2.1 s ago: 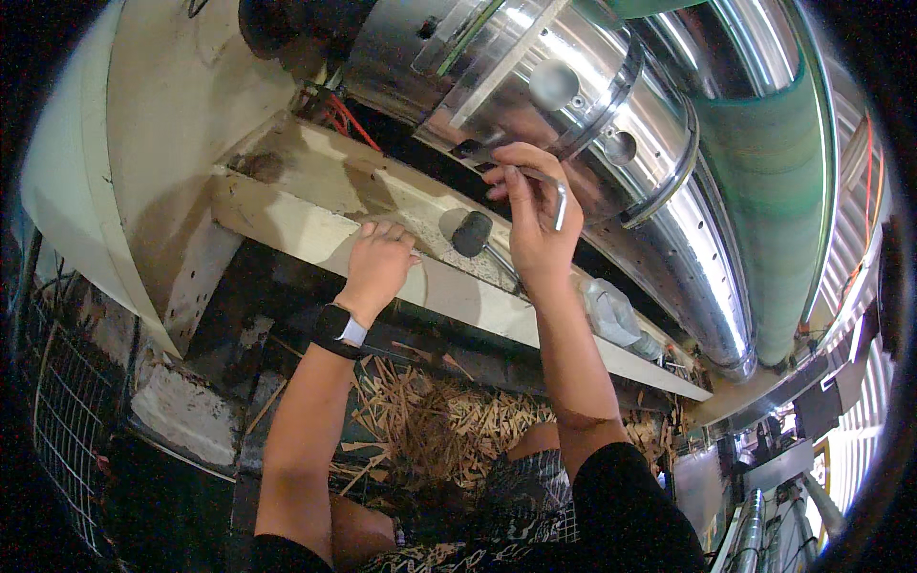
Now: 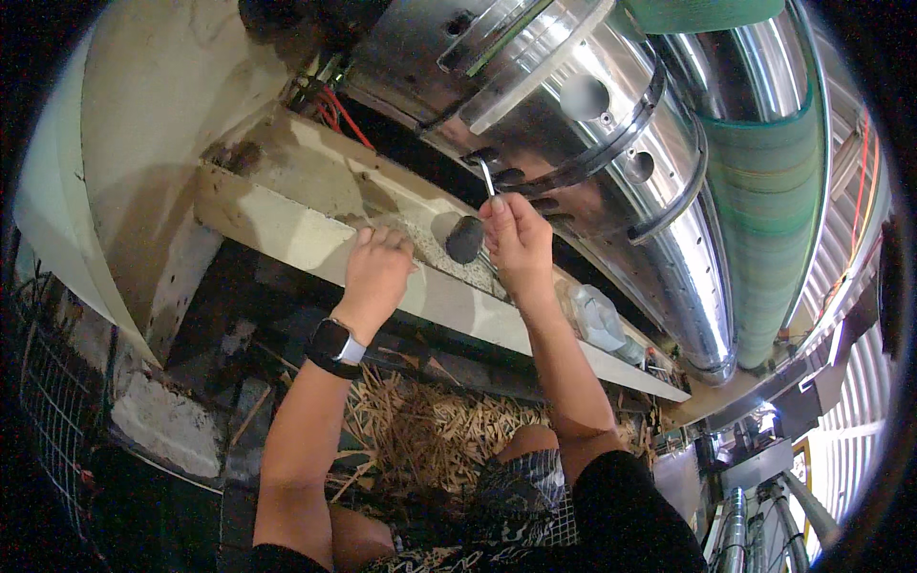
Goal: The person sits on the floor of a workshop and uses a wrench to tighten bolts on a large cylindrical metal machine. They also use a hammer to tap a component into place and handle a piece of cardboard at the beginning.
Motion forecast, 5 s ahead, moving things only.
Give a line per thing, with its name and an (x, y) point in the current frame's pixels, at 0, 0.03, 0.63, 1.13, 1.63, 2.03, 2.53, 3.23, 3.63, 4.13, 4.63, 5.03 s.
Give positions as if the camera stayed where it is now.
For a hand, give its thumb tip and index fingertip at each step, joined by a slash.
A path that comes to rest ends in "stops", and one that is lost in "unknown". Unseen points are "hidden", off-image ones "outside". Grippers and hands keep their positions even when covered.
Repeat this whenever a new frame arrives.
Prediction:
silver L-shaped hex key: (490, 183) (490, 184) (472, 290) (459, 365) (543, 397) outside (707, 441) (706, 407) (693, 374) (694, 368) stops
left hand: (411, 266)/(406, 249) (412, 265)/(406, 249) (373, 258)/(369, 256) (347, 248)/(332, 231) (486, 394)/(472, 373) (580, 467)/(549, 464) (669, 402)/(648, 395) (700, 410)/(691, 408) (670, 442)/(658, 436) (664, 446)/(650, 434) stops
right hand: (493, 203)/(483, 216) (493, 202)/(482, 217) (364, 199)/(343, 217) (466, 379)/(472, 371) (548, 420)/(541, 406) outside (710, 443)/(704, 447) (711, 407)/(707, 409) (694, 378)/(690, 380) (696, 372)/(693, 370) stops

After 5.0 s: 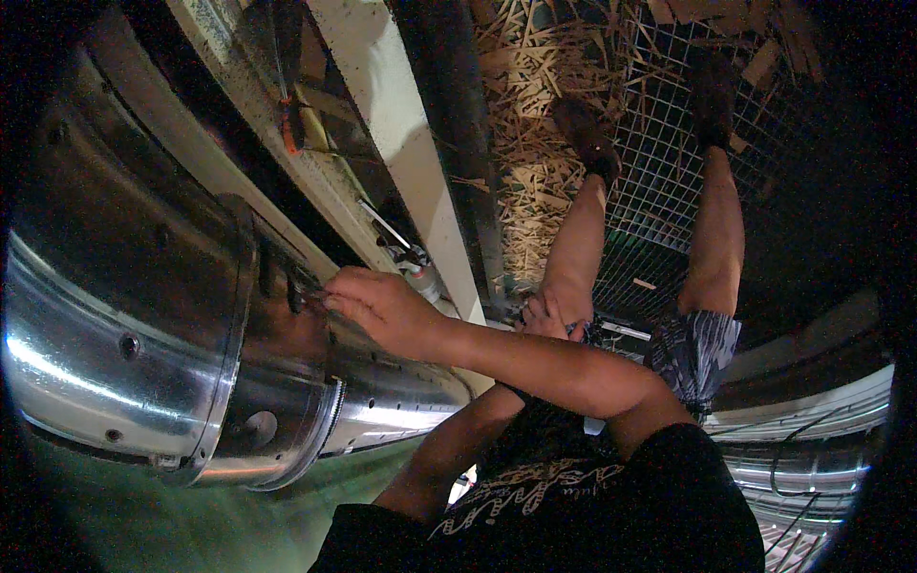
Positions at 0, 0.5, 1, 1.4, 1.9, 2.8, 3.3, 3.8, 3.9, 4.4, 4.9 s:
silver L-shaped hex key: (317, 297) (321, 299) (317, 296) (317, 290) (316, 284) (306, 278) (315, 282) (314, 288) (306, 286) (306, 284) (304, 278)
left hand: (578, 323)/(544, 289) (576, 320)/(551, 288) (573, 321)/(543, 288) (560, 321)/(533, 288) (379, 311)/(399, 270) (469, 170)/(480, 151) (588, 219)/(574, 200) (570, 305)/(549, 279) (565, 303)/(544, 276) (561, 299)/(535, 264) (561, 295)/(541, 269)
right hand: (332, 306)/(326, 297) (329, 302)/(356, 326) (319, 300)/(376, 318) (316, 290)/(372, 312) (317, 286)/(373, 309) (324, 244)/(342, 222) (363, 267)/(358, 254) (338, 296)/(339, 290) (330, 295)/(329, 289) (327, 291)/(326, 288) (328, 279)/(334, 276)

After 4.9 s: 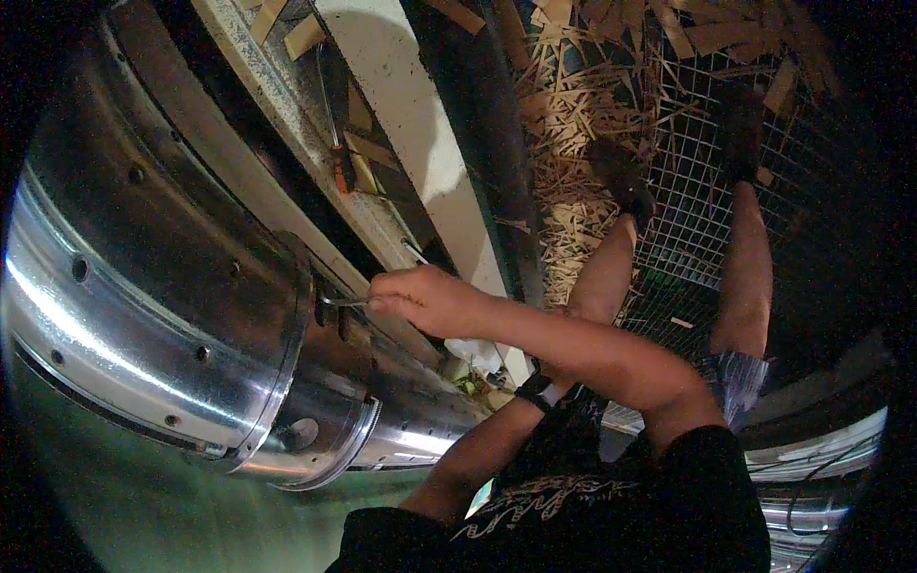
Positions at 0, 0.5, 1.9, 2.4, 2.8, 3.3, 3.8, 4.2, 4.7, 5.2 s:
silver L-shaped hex key: (352, 302) (364, 299) (289, 222) (293, 135) (336, 250) (387, 357) (393, 341) (398, 324) (383, 323) (396, 327)
left hand: (597, 332)/(578, 306) (418, 321)/(428, 276) (260, 243)/(283, 172) (425, 296)/(438, 261) (450, 317)/(474, 287) (462, 328)/(474, 296) (435, 324)/(458, 297) (377, 314)/(409, 302) (370, 312)/(405, 296) (370, 311)/(403, 295)
right hand: (374, 305)/(380, 303) (370, 296)/(417, 310) (277, 210)/(301, 190) (311, 195)/(330, 207) (430, 336)/(448, 329) (387, 338)/(388, 348) (412, 333)/(411, 307) (419, 346)/(452, 347) (420, 355)/(417, 318) (436, 355)/(436, 319)

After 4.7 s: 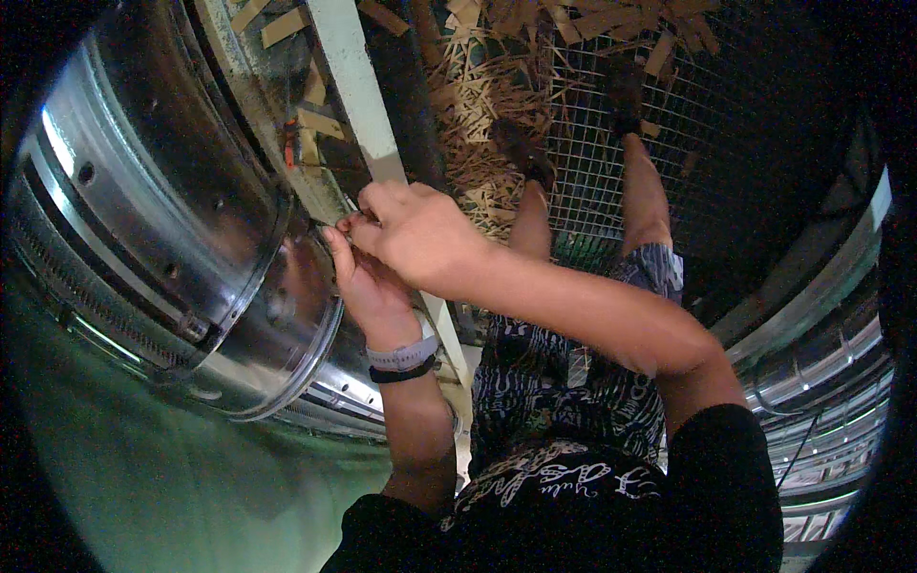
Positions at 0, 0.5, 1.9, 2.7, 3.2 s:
silver L-shaped hex key: (338, 232) (349, 235) (328, 231) (312, 229) (348, 242)
left hand: (325, 231)/(353, 215) (326, 230)/(352, 213) (304, 222)/(333, 217) (309, 230)/(333, 211) (316, 216)/(343, 208)
right hand: (371, 247)/(366, 219) (383, 249)/(381, 221) (333, 249)/(349, 247) (305, 238)/(321, 224) (336, 285)/(375, 257)

